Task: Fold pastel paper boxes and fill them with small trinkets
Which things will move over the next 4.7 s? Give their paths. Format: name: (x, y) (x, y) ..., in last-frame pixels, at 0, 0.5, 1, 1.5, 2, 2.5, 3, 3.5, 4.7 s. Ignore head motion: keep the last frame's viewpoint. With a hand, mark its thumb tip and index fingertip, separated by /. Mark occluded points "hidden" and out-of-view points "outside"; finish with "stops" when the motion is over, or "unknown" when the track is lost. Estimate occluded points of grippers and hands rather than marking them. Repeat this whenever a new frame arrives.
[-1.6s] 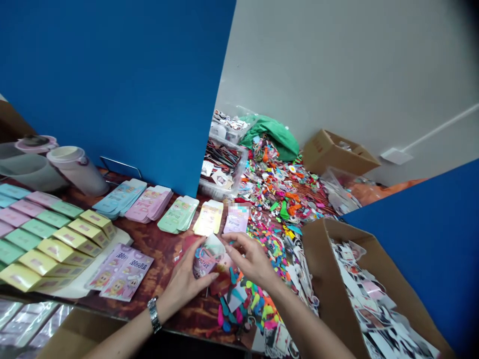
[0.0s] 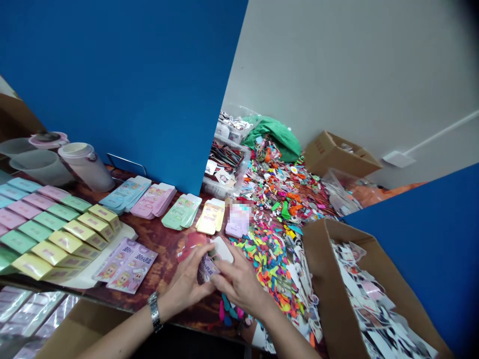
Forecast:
purple paper box: (210, 263) (211, 262) (212, 258) (202, 266) (164, 265) (146, 268) stops
purple paper box: hidden hidden hidden hidden (236, 221) (236, 221) (234, 228) (219, 250) (219, 255)
left hand: (215, 276)/(214, 246) (212, 272)/(211, 243) (210, 270)/(207, 235) (200, 273)/(199, 239) (170, 270)/(165, 243) (192, 257)/(193, 234) (224, 257)/(215, 225) (224, 260)/(214, 229) (214, 266)/(215, 231)
right hand: (217, 271)/(211, 264) (225, 261)/(217, 254) (223, 260)/(213, 254) (209, 269)/(207, 245) (238, 224)/(239, 208) (235, 228)/(238, 205) (243, 219)/(239, 213) (228, 249)/(225, 237) (225, 265)/(218, 245)

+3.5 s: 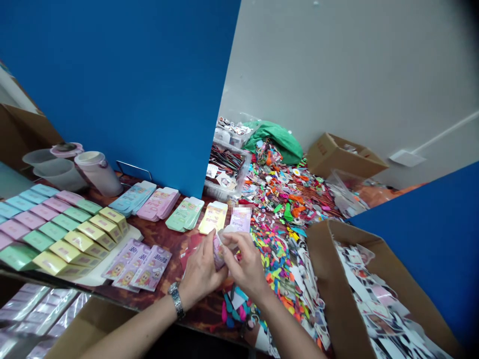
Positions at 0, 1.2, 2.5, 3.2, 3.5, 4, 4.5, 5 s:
purple paper box: (219, 249) (219, 255) (195, 239) (207, 251) (214, 255) (209, 258) (213, 261) (213, 261)
dark red booklet card: hidden hidden (209, 271) (228, 249) (221, 254) (212, 255) (216, 259) (216, 260)
left hand: (225, 260)/(215, 229) (215, 266)/(215, 231) (204, 252)/(190, 222) (205, 259)/(205, 239) (212, 266)/(211, 245) (211, 267)/(206, 243) (216, 270)/(211, 245) (215, 272)/(211, 246)
right hand: (228, 248)/(225, 236) (224, 264)/(218, 243) (217, 270)/(216, 269) (243, 251)/(236, 248) (231, 258)/(222, 248) (295, 239)/(292, 237) (293, 240)/(290, 238) (295, 237)/(290, 233)

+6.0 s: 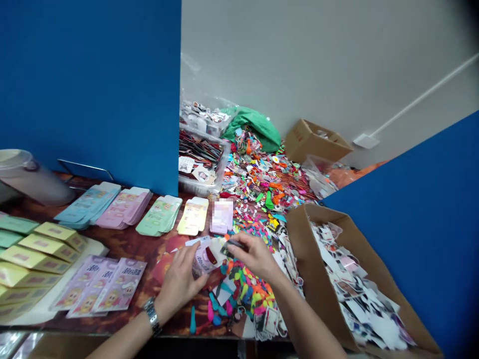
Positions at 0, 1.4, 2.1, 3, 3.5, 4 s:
purple paper box: (207, 256) (196, 253) (200, 256) (206, 259) stops
dark red booklet card: (211, 256) (199, 246) (202, 250) (209, 254) stops
yellow balloon: hidden (204, 252) (206, 258) (213, 261) stops
left hand: (202, 269)/(200, 244) (199, 260)/(192, 236) (199, 266)/(194, 241) (206, 268)/(203, 242) (204, 271)/(200, 244) (204, 269)/(199, 243)
right hand: (229, 245)/(228, 249) (247, 231)/(244, 229) (255, 212)/(250, 204) (251, 216)/(246, 210) (256, 206)/(252, 205) (255, 201)/(253, 202)

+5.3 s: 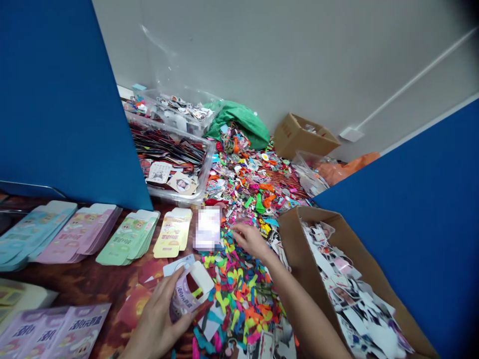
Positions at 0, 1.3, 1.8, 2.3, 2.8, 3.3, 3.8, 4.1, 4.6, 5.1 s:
yellow balloon: (197, 292) (198, 298) (198, 296) (199, 298) (200, 298) stops
left hand: (191, 301)/(186, 267) (192, 307)/(185, 271) (191, 308)/(185, 271) (191, 308)/(186, 272) (190, 309)/(185, 272) stops
right hand: (234, 233)/(229, 232) (233, 225)/(231, 223) (233, 226)/(230, 225) (232, 230)/(228, 227) (238, 224)/(237, 223) (230, 240)/(228, 234) (233, 238)/(232, 239) (235, 230)/(236, 233) (232, 230)/(230, 224) (229, 232)/(227, 235)

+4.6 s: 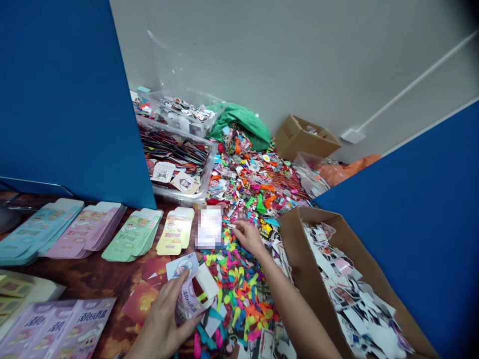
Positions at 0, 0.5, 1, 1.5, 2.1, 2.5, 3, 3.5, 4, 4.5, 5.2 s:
right hand: (233, 229)/(232, 224) (230, 231)/(228, 234) (231, 240)/(229, 239) (232, 234)/(226, 234) (231, 229)/(229, 226) (242, 215)/(239, 210) (249, 238)/(244, 238) (243, 236)/(243, 240) (238, 227)/(235, 223) (234, 265)/(232, 267) (237, 252)/(235, 256)

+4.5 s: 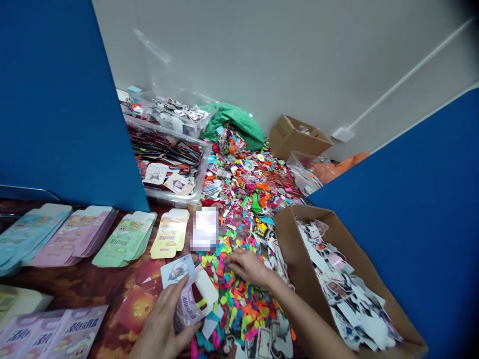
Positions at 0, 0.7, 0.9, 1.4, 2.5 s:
right hand: (231, 266)/(228, 267) (233, 252)/(231, 256) (230, 241)/(227, 242) (227, 220)/(227, 221) (225, 229)/(221, 229)

